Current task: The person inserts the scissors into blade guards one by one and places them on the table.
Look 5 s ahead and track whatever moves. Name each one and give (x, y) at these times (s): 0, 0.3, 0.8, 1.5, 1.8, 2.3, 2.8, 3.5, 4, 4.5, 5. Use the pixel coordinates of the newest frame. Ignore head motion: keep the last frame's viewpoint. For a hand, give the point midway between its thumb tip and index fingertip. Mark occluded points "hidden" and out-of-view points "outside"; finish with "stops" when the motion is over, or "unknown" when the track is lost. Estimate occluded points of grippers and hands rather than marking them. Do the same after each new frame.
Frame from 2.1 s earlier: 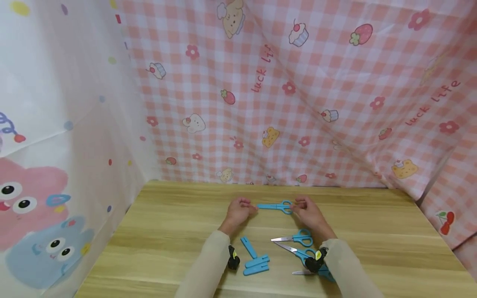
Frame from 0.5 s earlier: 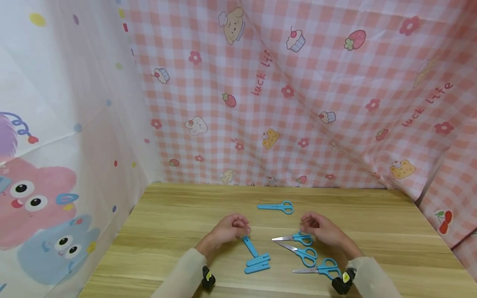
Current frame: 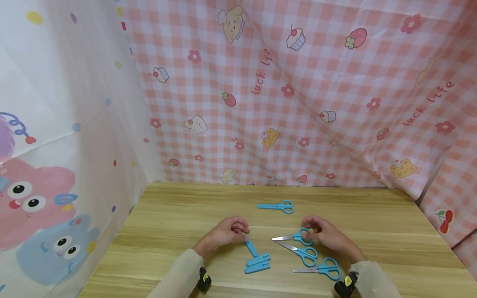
blue blade guard: (251, 247) (251, 247) (251, 247) (251, 247) (252, 247) (252, 246) (253, 246) (253, 246) (255, 245) (253, 235) (251, 230)
left hand: (246, 229) (247, 231) (249, 234) (249, 236) (249, 237) (249, 237) (250, 238) (250, 239) (251, 240) (253, 232) (252, 226)
right hand: (297, 225) (296, 228) (295, 228) (295, 229) (295, 229) (296, 231) (298, 234) (299, 235) (300, 233) (301, 230) (302, 227)

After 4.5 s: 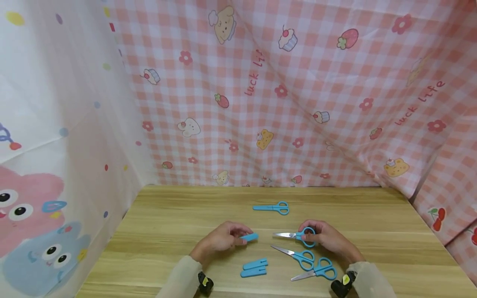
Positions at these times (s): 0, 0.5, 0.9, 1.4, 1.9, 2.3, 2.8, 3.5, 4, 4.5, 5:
blue-handled scissors: (299, 236) (300, 233) (299, 230) (302, 226) (300, 224) (300, 224) (298, 224) (295, 224) (292, 226) (289, 226) (288, 227)
blue blade guard: (249, 238) (247, 232) (244, 230) (241, 230) (236, 225) (238, 225) (239, 227) (242, 226) (243, 226) (246, 227) (248, 228)
left hand: (249, 234) (247, 228) (245, 225) (244, 222) (239, 216) (238, 216) (239, 220) (241, 222) (245, 221) (247, 222) (249, 222)
right hand: (296, 231) (297, 228) (296, 225) (299, 221) (298, 219) (297, 219) (295, 219) (292, 219) (290, 220) stops

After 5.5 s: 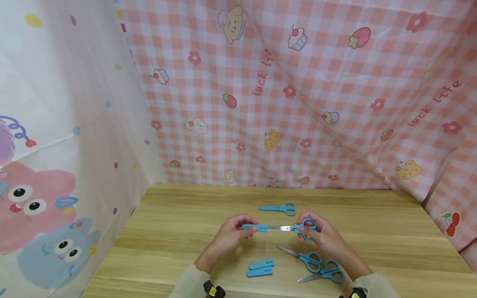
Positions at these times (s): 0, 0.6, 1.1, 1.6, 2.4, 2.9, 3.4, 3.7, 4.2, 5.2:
blue blade guard: (255, 228) (256, 229) (257, 230) (258, 229) (260, 230) (261, 230) stops

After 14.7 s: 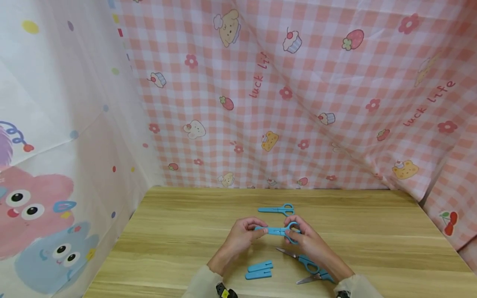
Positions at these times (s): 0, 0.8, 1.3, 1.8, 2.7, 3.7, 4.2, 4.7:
left hand: (266, 225) (263, 219) stops
right hand: (280, 223) (282, 219) (283, 217) (284, 214) stops

